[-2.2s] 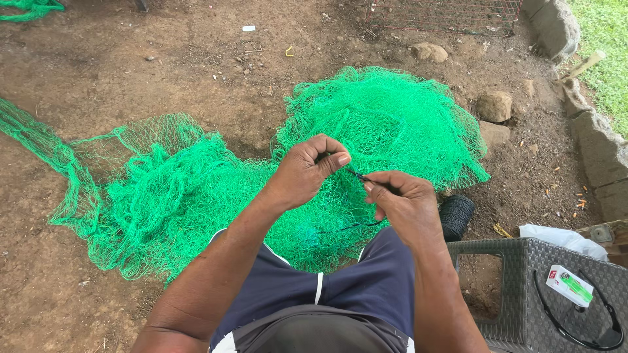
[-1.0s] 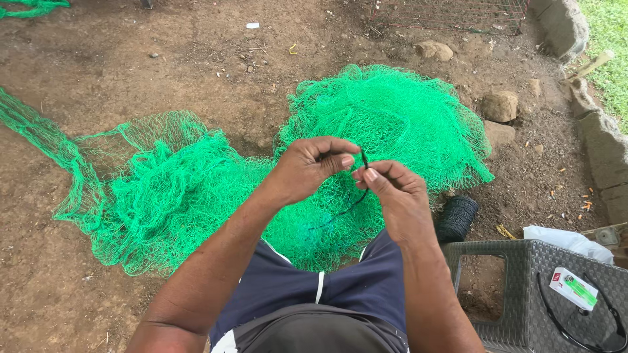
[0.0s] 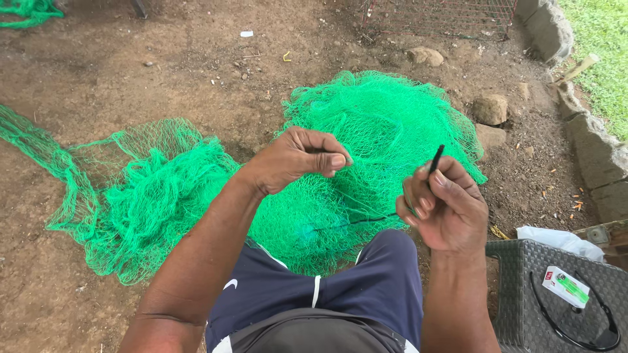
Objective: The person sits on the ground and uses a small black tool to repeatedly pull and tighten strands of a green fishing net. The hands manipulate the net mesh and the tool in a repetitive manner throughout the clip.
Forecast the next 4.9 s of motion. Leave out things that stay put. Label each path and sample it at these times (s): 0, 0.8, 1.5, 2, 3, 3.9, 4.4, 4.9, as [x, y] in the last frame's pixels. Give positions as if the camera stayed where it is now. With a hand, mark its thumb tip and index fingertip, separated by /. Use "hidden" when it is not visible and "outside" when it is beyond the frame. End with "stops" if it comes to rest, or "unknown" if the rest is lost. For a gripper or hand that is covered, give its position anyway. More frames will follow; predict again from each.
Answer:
black cord with stiff tip: [432, 171] [418, 170] [388, 161] [368, 169] [355, 170] [393, 162] [404, 163] [397, 165]
left hand: [342, 159]/[349, 160] [347, 165]/[350, 165] [340, 149]/[345, 154] [344, 153]/[352, 156] [340, 142]/[348, 140] [352, 160]/[360, 162] [341, 162]/[347, 163] [344, 165]/[355, 152]
right hand: [442, 177]/[431, 175] [427, 175]/[417, 172] [395, 168]/[390, 168] [375, 175]/[372, 169] [370, 186]/[368, 174] [395, 171]/[383, 171] [408, 168]/[397, 171] [399, 171]/[392, 167]

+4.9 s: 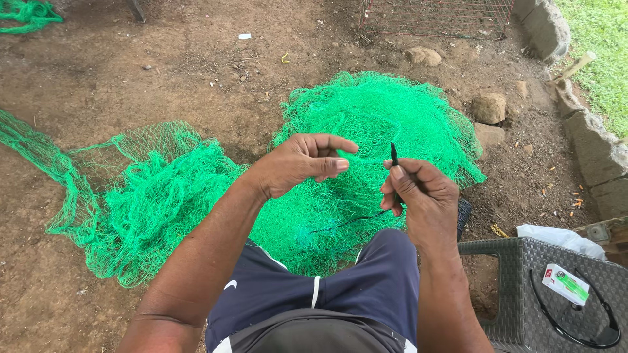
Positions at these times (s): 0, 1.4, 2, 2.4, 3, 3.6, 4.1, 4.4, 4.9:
black cord with stiff tip: [395, 164] [364, 173] [355, 182] [377, 168] [398, 163] [400, 165] [397, 169] [398, 167] [376, 163]
left hand: [343, 165]/[354, 151] [355, 171]/[362, 165] [353, 156]/[361, 157] [343, 162]/[353, 166] [340, 179]/[346, 185] [343, 164]/[345, 165] [338, 173]/[342, 174] [336, 151]/[341, 155] [335, 145]/[342, 154]
right hand: [397, 170]/[390, 167] [370, 177]/[366, 175] [366, 187]/[366, 164] [384, 174]/[381, 167] [408, 168]/[397, 166] [410, 170]/[400, 168] [408, 173]/[400, 170] [405, 172]/[399, 169] [381, 168]/[378, 165]

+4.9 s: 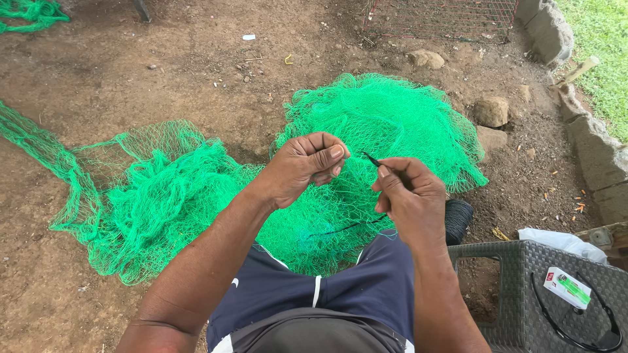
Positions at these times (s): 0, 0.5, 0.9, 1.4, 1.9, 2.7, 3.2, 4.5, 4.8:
black cord with stiff tip: [378, 165] [365, 170] [355, 164] [355, 168] [380, 162] [380, 159] [359, 179] [337, 163] [344, 172]
left hand: [337, 146]/[344, 156] [349, 158]/[357, 161] [334, 135]/[345, 133] [347, 151]/[359, 150] [336, 172]/[343, 169] [339, 161]/[337, 165] [338, 160]/[338, 165] [302, 113]/[314, 124] [334, 140]/[343, 149]
right hand: [383, 169]/[380, 166] [370, 174]/[366, 171] [362, 182]/[358, 173] [360, 178]/[354, 163] [386, 167]/[376, 168] [386, 164]/[379, 164] [365, 179]/[361, 178] [354, 194]/[352, 183] [353, 188]/[348, 165]

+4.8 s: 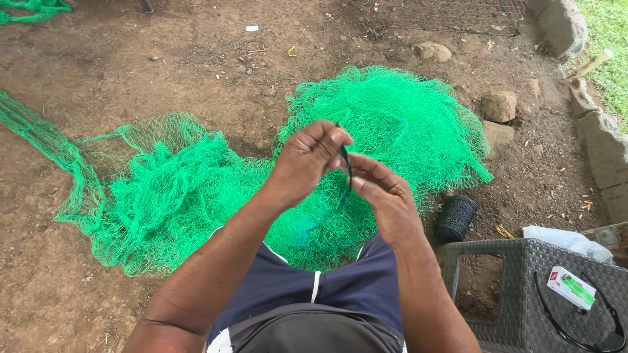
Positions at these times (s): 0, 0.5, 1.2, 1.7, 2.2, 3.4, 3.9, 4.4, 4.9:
black cord with stiff tip: [348, 167] [370, 159] [429, 144] [436, 142] [448, 149] [460, 147] [448, 135] [430, 132] [423, 138]
green fishing net: [291, 185] [289, 186] [288, 188] [289, 188] [292, 188] [285, 184] [254, 192] [257, 193] [267, 191]
left hand: [339, 134]/[348, 144] [340, 154]/[351, 150] [337, 195]/[344, 191] [339, 176]/[344, 169] [357, 215]/[356, 199] [273, 107]/[265, 125] [121, 144]/[122, 127] [230, 184]/[228, 175] [186, 171]/[186, 172]
right hand: [358, 184]/[353, 160] [379, 167]/[374, 167] [435, 153]/[428, 154] [445, 149]/[437, 152] [469, 134]/[460, 134] [475, 145]/[466, 143] [465, 137]/[448, 141] [441, 129]/[434, 130] [430, 143]/[422, 143]

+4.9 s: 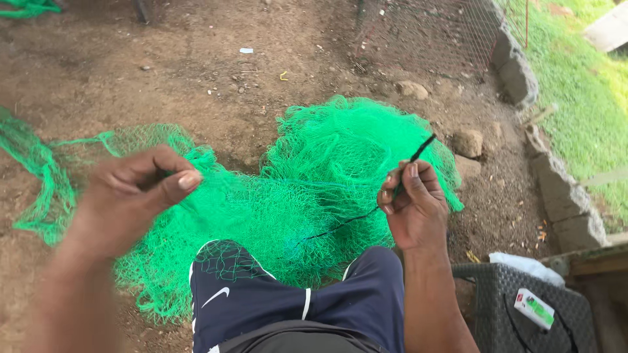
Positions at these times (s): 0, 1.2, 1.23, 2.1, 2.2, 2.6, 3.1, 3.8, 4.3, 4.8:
black cord with stiff tip: [409, 165] [389, 163] [389, 163] [408, 163] [406, 164] [401, 160] [391, 158] [359, 175] [357, 176] [347, 175]
green fishing net: [270, 204] [267, 201] [267, 201] [268, 200] [267, 200] [278, 201] [282, 195] [276, 194] stops
left hand: [195, 181]/[193, 181] [350, 191]/[359, 170] [354, 191]/[364, 172] [343, 187]/[349, 184] [338, 184]/[344, 183] [336, 176]/[337, 182] [330, 171]/[332, 175] [323, 179]/[329, 181] [343, 178]/[348, 169] [336, 152]/[342, 154]
right hand: [415, 169]/[409, 169] [396, 171]/[388, 169] [396, 171]/[389, 169] [414, 170]/[404, 167] [411, 168]/[399, 167] [408, 163]/[399, 159] [396, 166]/[388, 151] [364, 177]/[360, 172] [361, 181]/[355, 174] [357, 188]/[355, 172]

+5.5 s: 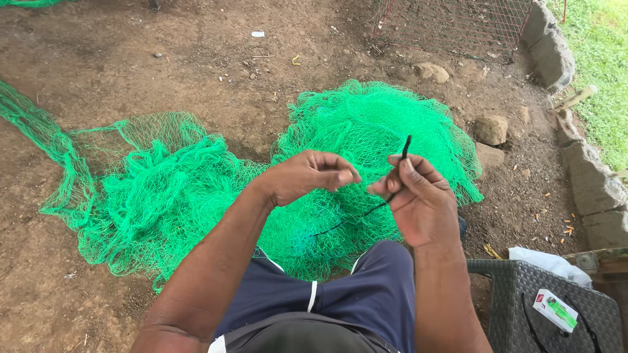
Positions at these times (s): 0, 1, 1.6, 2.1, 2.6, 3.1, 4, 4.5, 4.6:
black cord with stiff tip: [402, 162] [404, 153] [370, 163] [366, 165] [359, 167] [390, 161] [418, 149] [363, 171] [361, 173]
left hand: [347, 175]/[355, 177] [337, 147]/[343, 156] [347, 162]/[348, 172] [358, 170]/[365, 155] [348, 147]/[356, 143] [352, 184]/[358, 173] [338, 145]/[341, 148] [347, 155]/[344, 157] [347, 153]/[344, 156]
right hand: [408, 164]/[397, 161] [408, 155]/[400, 147] [372, 166]/[371, 157] [371, 171]/[366, 163] [370, 185]/[369, 161] [393, 169]/[381, 163] [422, 158]/[414, 143] [367, 175]/[361, 171] [366, 177]/[358, 173]

